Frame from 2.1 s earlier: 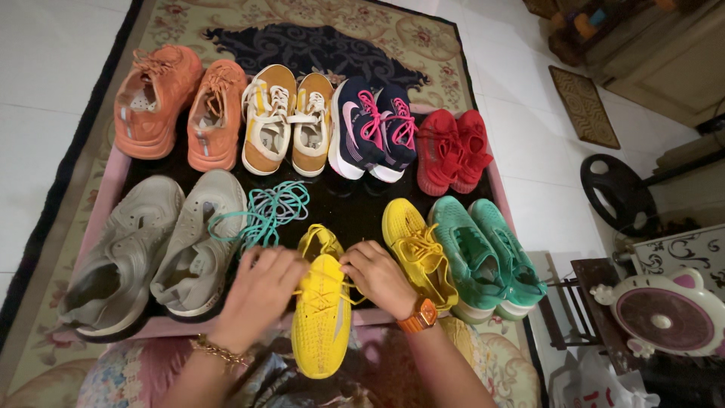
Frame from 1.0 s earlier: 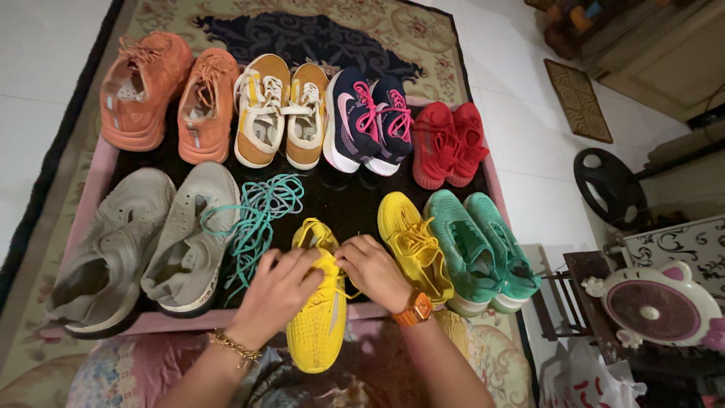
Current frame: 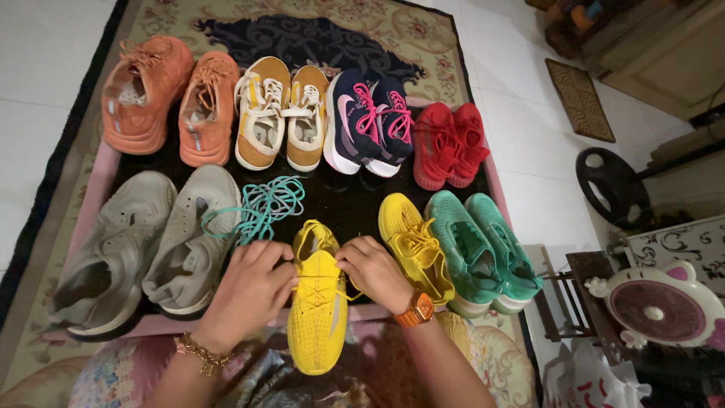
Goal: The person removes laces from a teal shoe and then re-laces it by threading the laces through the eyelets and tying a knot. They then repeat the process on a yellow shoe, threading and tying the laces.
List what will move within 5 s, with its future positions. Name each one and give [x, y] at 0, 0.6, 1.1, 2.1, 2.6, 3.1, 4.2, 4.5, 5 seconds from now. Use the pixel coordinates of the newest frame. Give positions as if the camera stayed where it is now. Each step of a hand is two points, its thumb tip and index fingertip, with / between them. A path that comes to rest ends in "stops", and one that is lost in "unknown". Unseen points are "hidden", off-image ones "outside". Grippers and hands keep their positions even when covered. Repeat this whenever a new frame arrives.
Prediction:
left hand: [295, 284]/[293, 275] [305, 288]/[312, 274] [303, 283]/[308, 271] [278, 268]/[277, 258] [260, 251]/[245, 242] [303, 276]/[301, 257] [303, 273]/[303, 260] [304, 272]/[304, 262] [304, 275]/[313, 247]
right hand: [339, 266]/[340, 256] [338, 266]/[340, 257] [338, 266]/[340, 256] [339, 266]/[340, 257] [339, 267]/[341, 256] [339, 266]/[342, 256] [316, 288]/[320, 281] [321, 285]/[323, 281] [317, 293]/[317, 282]

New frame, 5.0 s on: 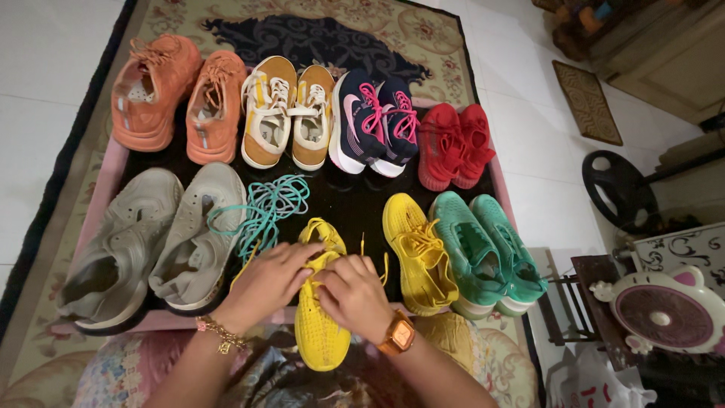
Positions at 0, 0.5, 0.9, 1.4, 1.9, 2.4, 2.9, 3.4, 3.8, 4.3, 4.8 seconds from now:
right hand: [321, 290]/[321, 279] [324, 282]/[328, 277] [329, 284]/[325, 277] [326, 281]/[328, 278] [335, 276]/[335, 268] [324, 285]/[323, 279] [350, 259]/[351, 256] [324, 286]/[322, 277] [331, 279]/[329, 273] [331, 279]/[330, 270] [329, 284]/[324, 274]

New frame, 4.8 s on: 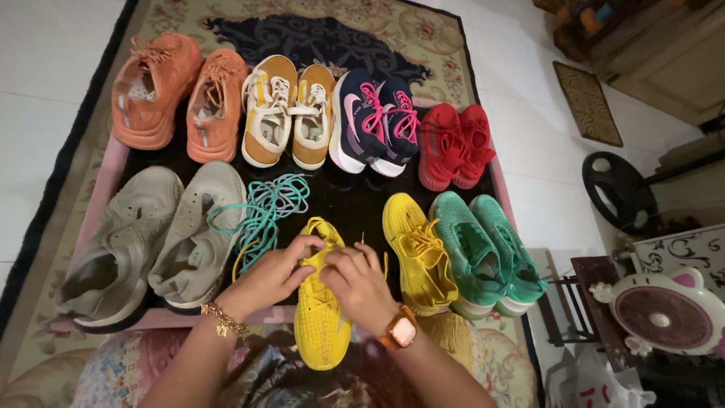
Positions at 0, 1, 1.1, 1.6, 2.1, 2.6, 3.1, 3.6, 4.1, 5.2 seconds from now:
right hand: [330, 284]/[325, 274] [324, 286]/[324, 276] [327, 286]/[325, 278] [336, 275]/[335, 270] [363, 250]/[367, 244] [333, 280]/[331, 274] [336, 277]/[333, 267] [332, 280]/[330, 268] [352, 259]/[354, 254] [332, 274]/[332, 270]

